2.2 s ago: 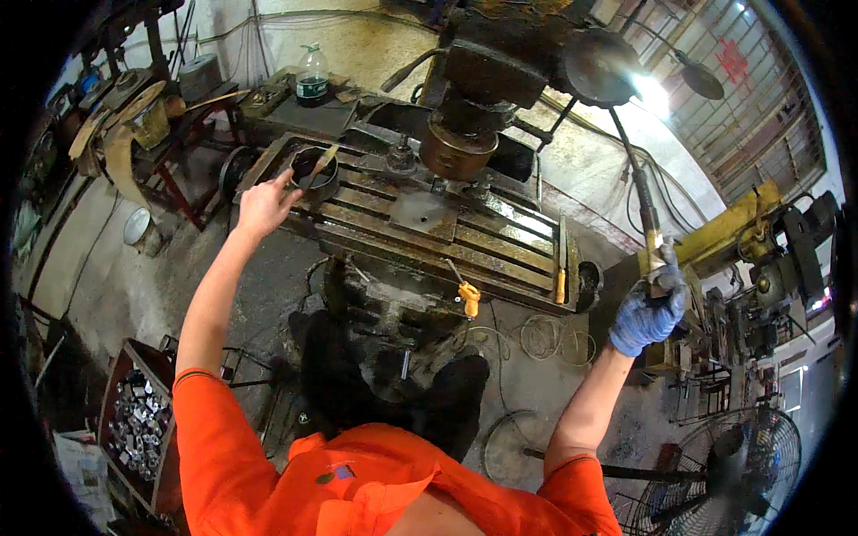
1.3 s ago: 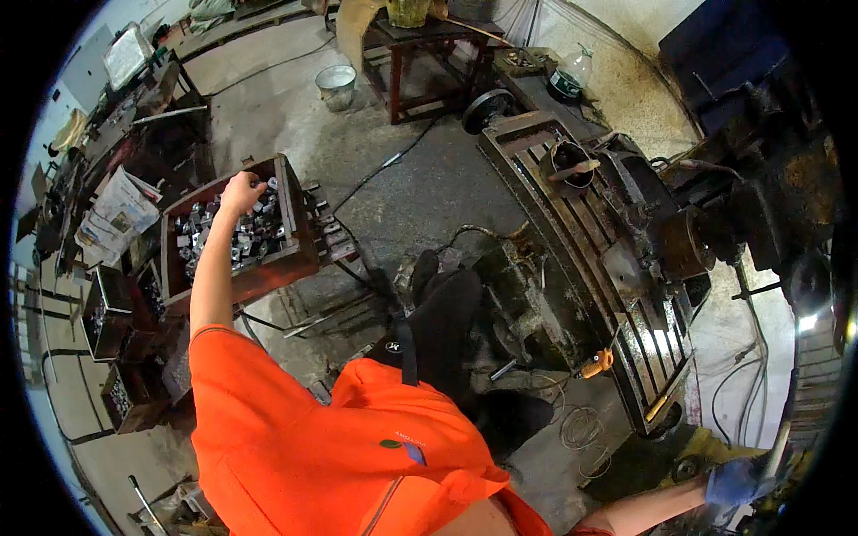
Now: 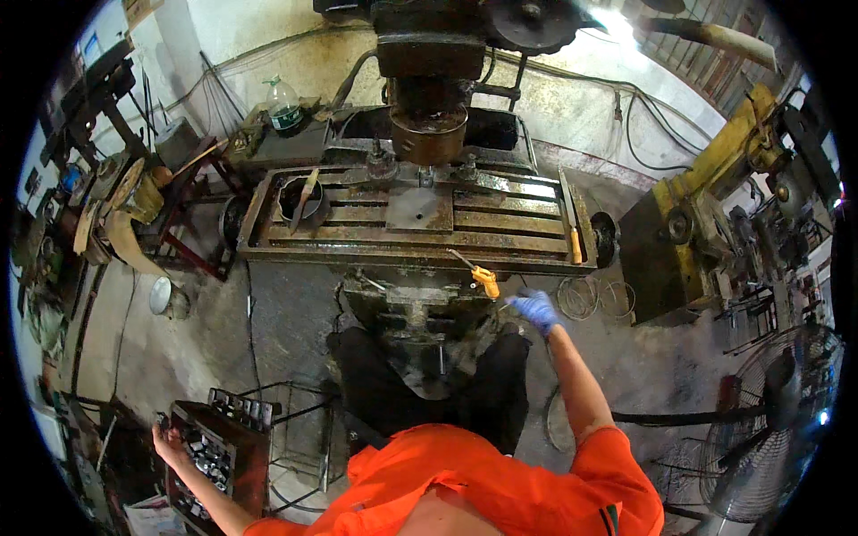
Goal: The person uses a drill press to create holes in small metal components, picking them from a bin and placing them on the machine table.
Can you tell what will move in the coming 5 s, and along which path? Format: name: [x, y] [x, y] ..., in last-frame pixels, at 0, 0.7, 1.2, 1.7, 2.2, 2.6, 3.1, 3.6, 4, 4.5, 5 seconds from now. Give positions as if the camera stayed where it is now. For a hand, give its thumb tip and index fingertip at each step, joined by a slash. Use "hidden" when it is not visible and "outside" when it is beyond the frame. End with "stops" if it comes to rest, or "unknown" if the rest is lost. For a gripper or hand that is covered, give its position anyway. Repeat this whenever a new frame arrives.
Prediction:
yellow air blow gun: [484, 279] [507, 252] [447, 203] [454, 289] [495, 255] [481, 279] stops
drill press feed lever: [697, 32] [697, 32] [697, 32] [697, 32] [697, 32] [697, 32] [697, 32] [683, 27] [659, 90] [630, 108] [624, 109]
small metal component: [162, 422] [205, 341] [218, 336] [334, 289] [416, 201] [411, 205] [422, 180] [415, 177] [417, 178] [416, 179] [402, 177]
left hand: [155, 424]/[160, 422] [193, 337]/[197, 338] [205, 331]/[210, 334] [329, 280]/[329, 282] [416, 208]/[414, 196] [408, 209]/[408, 200] [423, 189]/[420, 177] [418, 185]/[414, 171] [420, 184]/[410, 175] [419, 185]/[409, 176] [404, 186]/[397, 176]
right hand: [508, 293]/[510, 290] [511, 274]/[526, 258] [460, 224]/[466, 221] [463, 317]/[486, 309] [488, 274]/[492, 267] [478, 289]/[493, 281] [552, 277]/[558, 267] unknown

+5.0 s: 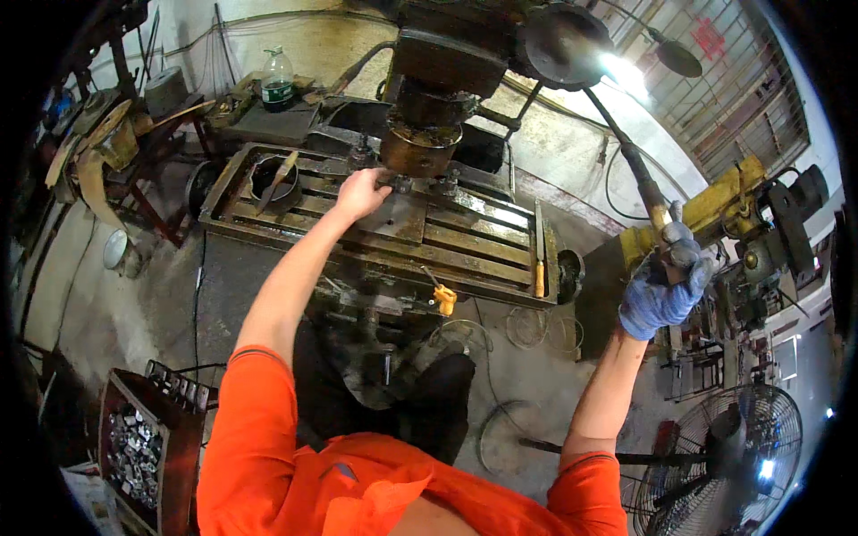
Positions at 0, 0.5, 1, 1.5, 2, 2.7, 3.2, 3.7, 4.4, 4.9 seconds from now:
drill press feed lever: [638, 170] [639, 173] [646, 172] [638, 173] [626, 178] [613, 187] [633, 188] [655, 183] [696, 143] [727, 108]
wooden-handled oil brush: [277, 180] [278, 178] [318, 182] [380, 186] [386, 192] [397, 204] [398, 196] [401, 191] [387, 184] [297, 155]
left hand: [386, 189]/[381, 177] [276, 192]/[260, 167] [302, 196]/[303, 189] [376, 189]/[376, 184] [373, 200]/[372, 195] [374, 214]/[375, 208] [375, 212]/[375, 201] [378, 207]/[376, 196] [365, 197]/[365, 188] [279, 176]/[278, 163]
right hand: [706, 268]/[673, 257] [702, 266]/[679, 249] [713, 271]/[689, 251] [698, 272]/[681, 236] [684, 280]/[660, 266] [660, 282]/[629, 290] [676, 284]/[647, 274] [694, 255]/[675, 240] unknown

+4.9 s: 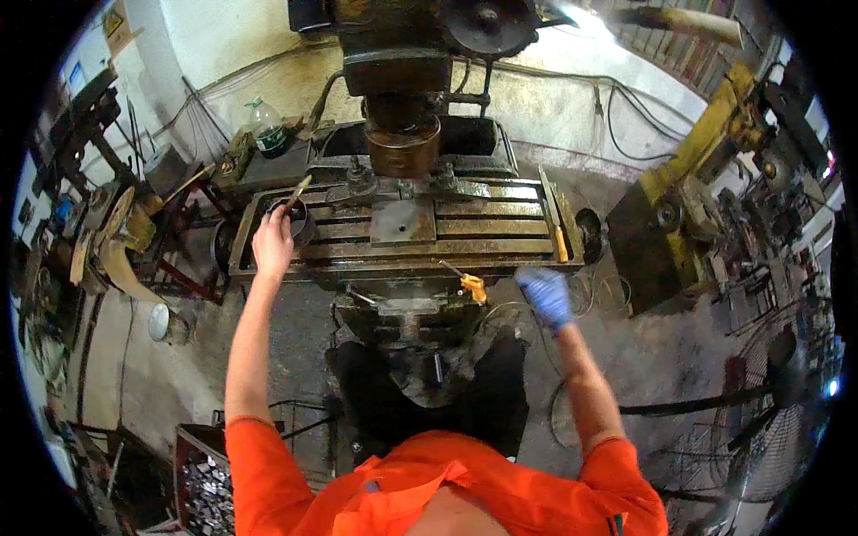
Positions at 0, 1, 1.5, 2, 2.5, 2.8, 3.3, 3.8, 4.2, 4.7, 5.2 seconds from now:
yellow air blow gun: [473, 285] [453, 244] [434, 231] [438, 315] [434, 342] [429, 350] [430, 367] [422, 371] [425, 367] [445, 224] [474, 278]
wooden-handled oil brush: [296, 194] [289, 218] stops
small metal component: hidden hidden hidden hidden hidden hidden hidden hidden [186, 472] [199, 360] [392, 219]
left hand: [285, 218]/[282, 207] [279, 269]/[282, 263] [318, 281]/[319, 276] [365, 300]/[368, 291] [192, 456]/[186, 447] [196, 468]/[190, 473] [196, 474]/[185, 466] [198, 472]/[186, 470] [190, 468]/[184, 470] [190, 361]/[193, 354] [394, 221]/[389, 219]
right hand: [520, 277]/[519, 280] [460, 266]/[480, 257] [443, 251]/[459, 248] [442, 338]/[463, 331] [442, 370]/[446, 359] [435, 375]/[442, 364] [439, 390]/[441, 375] [427, 391]/[437, 375] [429, 387]/[440, 370] [451, 240]/[473, 241] [474, 298]/[489, 293]

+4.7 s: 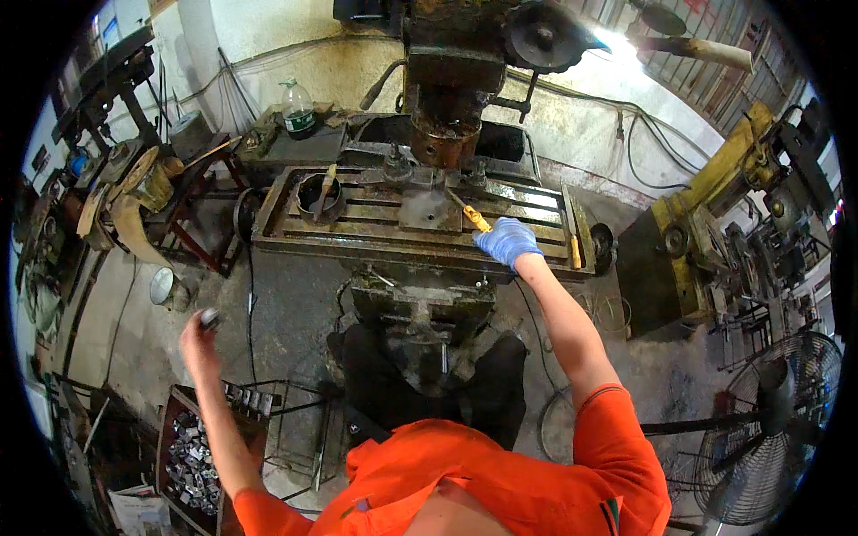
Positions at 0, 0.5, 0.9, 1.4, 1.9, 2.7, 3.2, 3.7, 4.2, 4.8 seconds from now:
yellow air blow gun: [476, 218] [500, 270] [489, 269] [490, 282] stops
drill press feed lever: [686, 47] [686, 47] [686, 47] [686, 47] [686, 47] [675, 49] [634, 118] [632, 121] [623, 127] [632, 133]
small metal component: [209, 318] [424, 208] [430, 197] [431, 206] [437, 190] [439, 181] [433, 183] [434, 183] [433, 184] [394, 193]
left hand: [200, 318]/[204, 311] [427, 210]/[422, 208] [441, 205]/[428, 195] [439, 216]/[426, 206] [437, 198]/[436, 190] [440, 190]/[436, 176] [435, 190]/[426, 181] [435, 192]/[424, 187] [437, 190]/[426, 183] [402, 196]/[401, 186]
right hand: [479, 234]/[498, 239] [497, 289]/[509, 288] [480, 280]/[485, 275] [507, 293]/[512, 285] [535, 290]/[536, 286] [740, 68]/[751, 47] [732, 196]/[710, 181] [724, 187]/[697, 191] [701, 197]/[679, 203] [708, 201]/[688, 203]

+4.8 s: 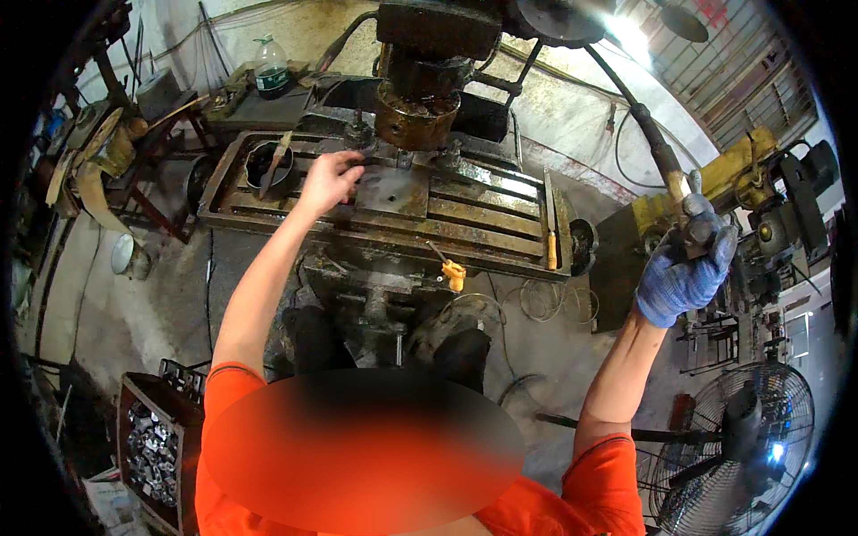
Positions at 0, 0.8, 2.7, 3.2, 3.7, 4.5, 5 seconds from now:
yellow air blow gun: [453, 273] [453, 273] [453, 273] [453, 273] [459, 264] [425, 188] [441, 283]
drill press feed lever: [654, 138] [634, 143] hidden [741, 75] stops
small metal component: hidden hidden hidden hidden hidden [164, 294] [308, 253]
left hand: [362, 170]/[362, 159] [287, 205]/[288, 199] [145, 409]/[142, 410] [147, 415]/[138, 414] [116, 406]/[119, 403] [150, 284]/[156, 287] [316, 227]/[308, 240]
right hand: [725, 238]/[701, 234] [683, 244]/[660, 239] [768, 156]/[779, 145] [537, 272]/[532, 266] [448, 278]/[456, 277] [433, 208]/[449, 210] [444, 311]/[469, 308]

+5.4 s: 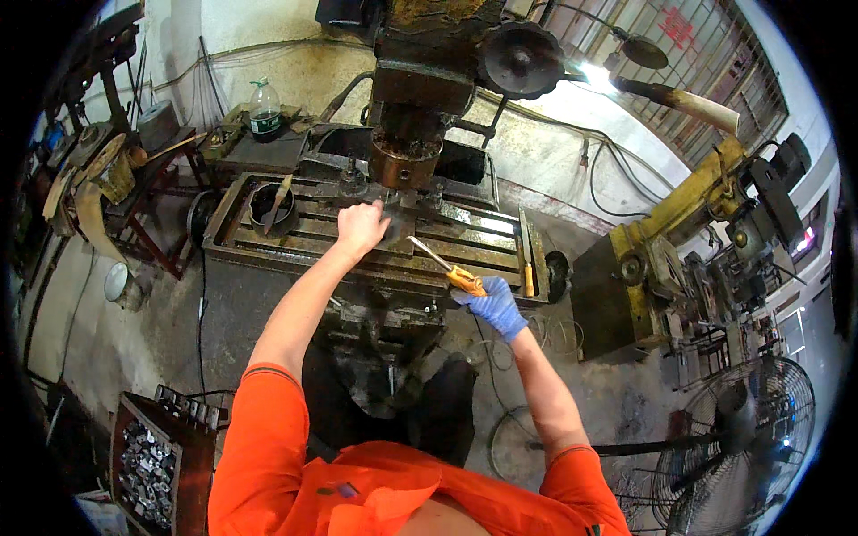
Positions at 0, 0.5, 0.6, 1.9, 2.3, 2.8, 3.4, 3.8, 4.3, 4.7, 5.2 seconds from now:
yellow air blow gun: [464, 280] [442, 307] stops
drill press feed lever: [672, 98] [672, 98] [672, 98] [604, 156] stops
left hand: [390, 223]/[376, 215] [387, 228]/[385, 221] [390, 224]/[388, 217] [394, 210]/[386, 200] [393, 210]/[383, 201] stops
right hand: [453, 296]/[460, 294] [462, 322]/[471, 314] [474, 326]/[482, 318] [675, 229]/[663, 214] [703, 208]/[676, 198] [693, 208]/[671, 201] [691, 204]/[680, 189] [699, 201]/[678, 194] [691, 209]/[670, 194] [701, 201]/[677, 190] [695, 202]/[678, 189]

